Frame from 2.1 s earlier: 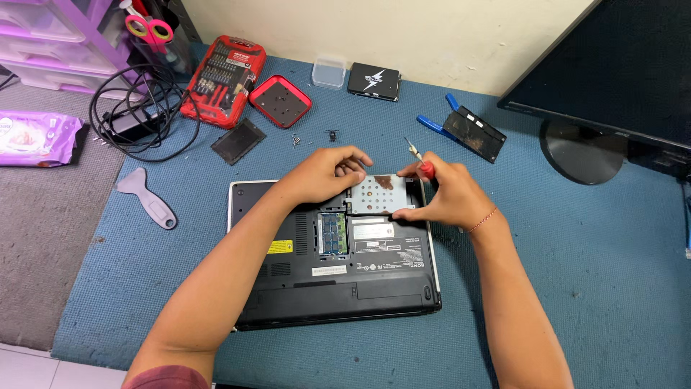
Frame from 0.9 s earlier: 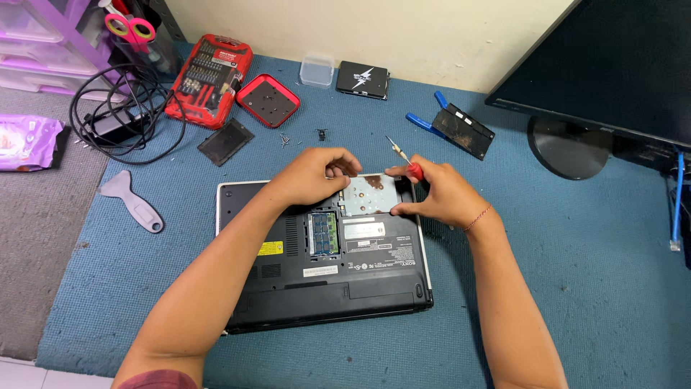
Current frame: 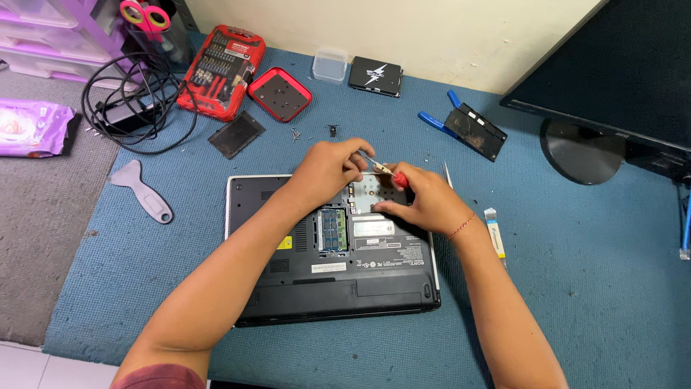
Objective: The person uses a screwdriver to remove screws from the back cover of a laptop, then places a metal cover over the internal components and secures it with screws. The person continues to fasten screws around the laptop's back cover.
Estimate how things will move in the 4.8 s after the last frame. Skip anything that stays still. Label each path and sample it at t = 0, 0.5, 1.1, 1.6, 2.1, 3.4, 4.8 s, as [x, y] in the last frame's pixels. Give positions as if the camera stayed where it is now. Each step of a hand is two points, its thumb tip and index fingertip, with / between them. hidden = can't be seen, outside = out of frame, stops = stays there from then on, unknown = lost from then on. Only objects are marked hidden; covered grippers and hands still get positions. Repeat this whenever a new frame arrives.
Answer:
red and black screwdriver: [399, 180] [391, 181] [414, 168] [413, 164] [412, 163] [579, 326] [432, 252]
left hand: [357, 178]/[369, 157] [351, 184]/[361, 174] [352, 171]/[360, 166] [365, 182]/[364, 172] [358, 177]/[363, 171] [441, 297]/[463, 272] [377, 197]/[385, 196]
right hand: [377, 209]/[401, 191] [379, 209]/[396, 192] [394, 207]/[413, 184] [388, 206]/[412, 179] [387, 208]/[413, 179] [567, 328]/[577, 313] [431, 265]/[421, 235]

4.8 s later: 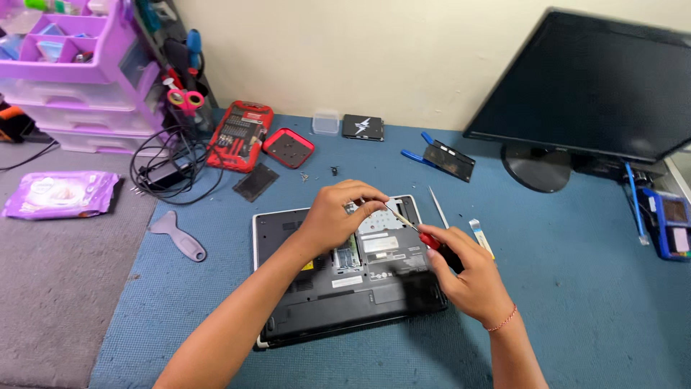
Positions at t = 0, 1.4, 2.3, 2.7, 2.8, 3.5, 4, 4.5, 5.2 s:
red and black screwdriver: [430, 241] [408, 238] [391, 161] [373, 176] [371, 179] [366, 186] [365, 178] [359, 175] [356, 173]
left hand: [381, 204]/[387, 203] [357, 213]/[362, 194] [344, 214]/[344, 204] [345, 214]/[344, 204] [345, 214]/[344, 204] [344, 213]/[344, 201] [373, 171]/[371, 160] [374, 175]/[374, 146] [363, 167]/[367, 148]
right hand: [431, 252]/[419, 229] [410, 246]/[399, 221] [392, 160]/[385, 160] [369, 179]/[368, 178] [366, 181]/[366, 180] [357, 192]/[360, 186] [355, 197]/[360, 190] [354, 197]/[364, 187] [349, 194]/[369, 184]

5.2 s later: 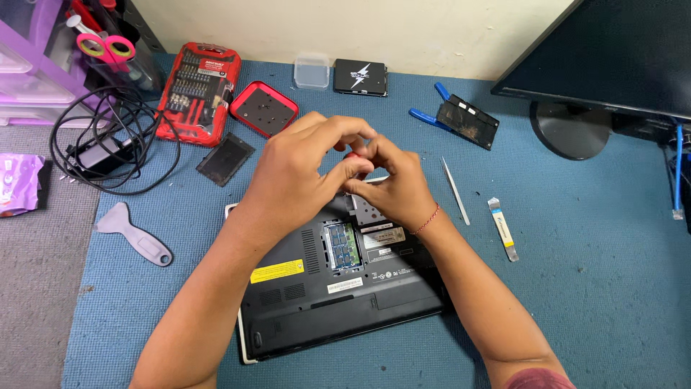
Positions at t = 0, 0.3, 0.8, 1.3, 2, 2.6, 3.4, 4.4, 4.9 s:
red and black screwdriver: [352, 161] [357, 164] [354, 170] [356, 176] [347, 178] [375, 164] [414, 143] [421, 137] [481, 107]
left hand: [362, 161]/[368, 134] [348, 159]/[379, 142] [332, 161]/[372, 152] [360, 176]/[375, 158] [359, 160]/[365, 149] [369, 184]/[395, 171] [315, 167]/[338, 148] [332, 141]/[332, 143] [334, 153]/[334, 153]
right hand: [343, 181]/[369, 170] [352, 181]/[353, 168] [343, 186]/[344, 150] [332, 195]/[365, 166] [344, 195]/[348, 164] [375, 173]/[395, 174] [418, 138]/[424, 130] [431, 131]/[445, 121] [481, 95]/[499, 82]

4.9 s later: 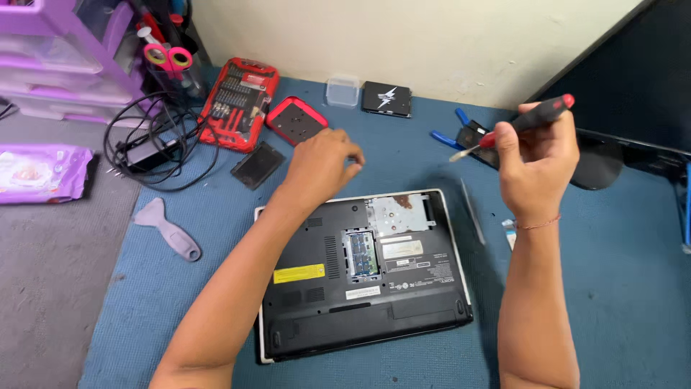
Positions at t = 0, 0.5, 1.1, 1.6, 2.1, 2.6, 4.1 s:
red and black screwdriver: [503, 133] [546, 158] [511, 164] [499, 168] [436, 185] [425, 195] [517, 162]
large black plastic drive bay cover: [478, 142] [478, 142] [490, 141] [459, 188] [409, 216] [398, 214] [420, 217]
left hand: [359, 167]/[359, 167] [360, 173]/[364, 169] [364, 166]/[368, 161] [381, 178]/[391, 166] [373, 194]/[388, 190] [369, 204]/[383, 191] [400, 230]/[402, 208]
right hand: [503, 121]/[521, 112] [538, 165]/[531, 163] [499, 168]/[495, 159] [484, 177]/[478, 169] [417, 191]/[417, 192] [408, 230]/[404, 190] [504, 152]/[504, 133]

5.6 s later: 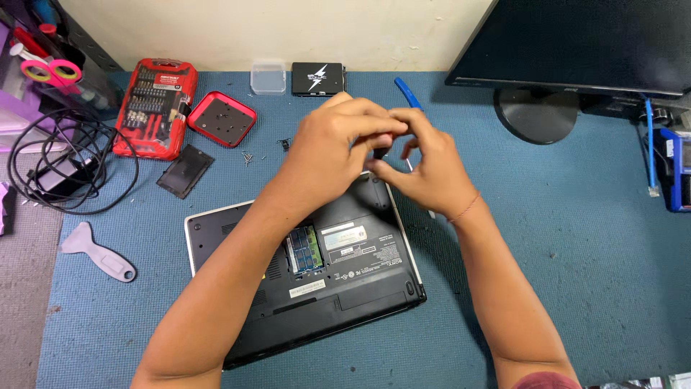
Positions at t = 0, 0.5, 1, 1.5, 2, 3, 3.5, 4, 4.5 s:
red and black screwdriver: [381, 151] [385, 153] [387, 150] [386, 150] [383, 152] [386, 156] [412, 178] [398, 186] [402, 186]
left hand: [391, 135]/[403, 130] [401, 140]/[407, 117] [407, 141]/[408, 114] [408, 143]/[402, 108] [409, 146]/[406, 114] [401, 143]/[398, 126] [387, 142]/[399, 135] [423, 192]/[422, 177] [406, 165]/[423, 145]
right hand: [374, 162]/[385, 122] [370, 161]/[387, 139] [375, 155]/[391, 145] [376, 157]/[391, 146] [377, 158]/[392, 150] [383, 161]/[383, 153] [406, 180]/[409, 165] [393, 188]/[398, 179] [392, 193]/[401, 188]

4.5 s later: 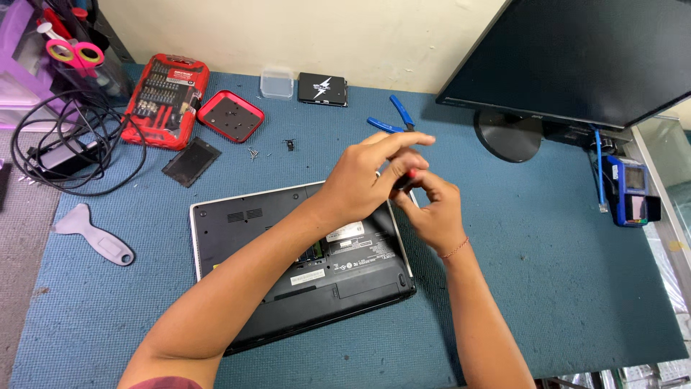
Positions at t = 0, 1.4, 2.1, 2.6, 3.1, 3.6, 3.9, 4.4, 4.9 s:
red and black screwdriver: [404, 182] [399, 179] [402, 183] [393, 181] [337, 164] [304, 163] [333, 156] [306, 213] [323, 252]
small black plastic memory cover: [191, 162] [191, 162] [191, 162] [191, 162] [195, 158] [185, 152] [205, 160] [284, 234] [297, 256]
left hand: [414, 159]/[428, 142] [410, 165]/[427, 137] [427, 194]/[426, 136] [411, 172]/[415, 138] [200, 173]/[191, 157] [177, 152]/[178, 149] [189, 153]/[198, 144] [282, 215]/[288, 214] [302, 232]/[305, 208]
right hand: [391, 191]/[399, 188] [388, 192]/[391, 185] [392, 195]/[403, 190] [376, 189]/[387, 187] [326, 169]/[335, 158] [294, 168]/[302, 154] [322, 157]/[325, 146] [300, 238]/[312, 225] [313, 278]/[324, 254]

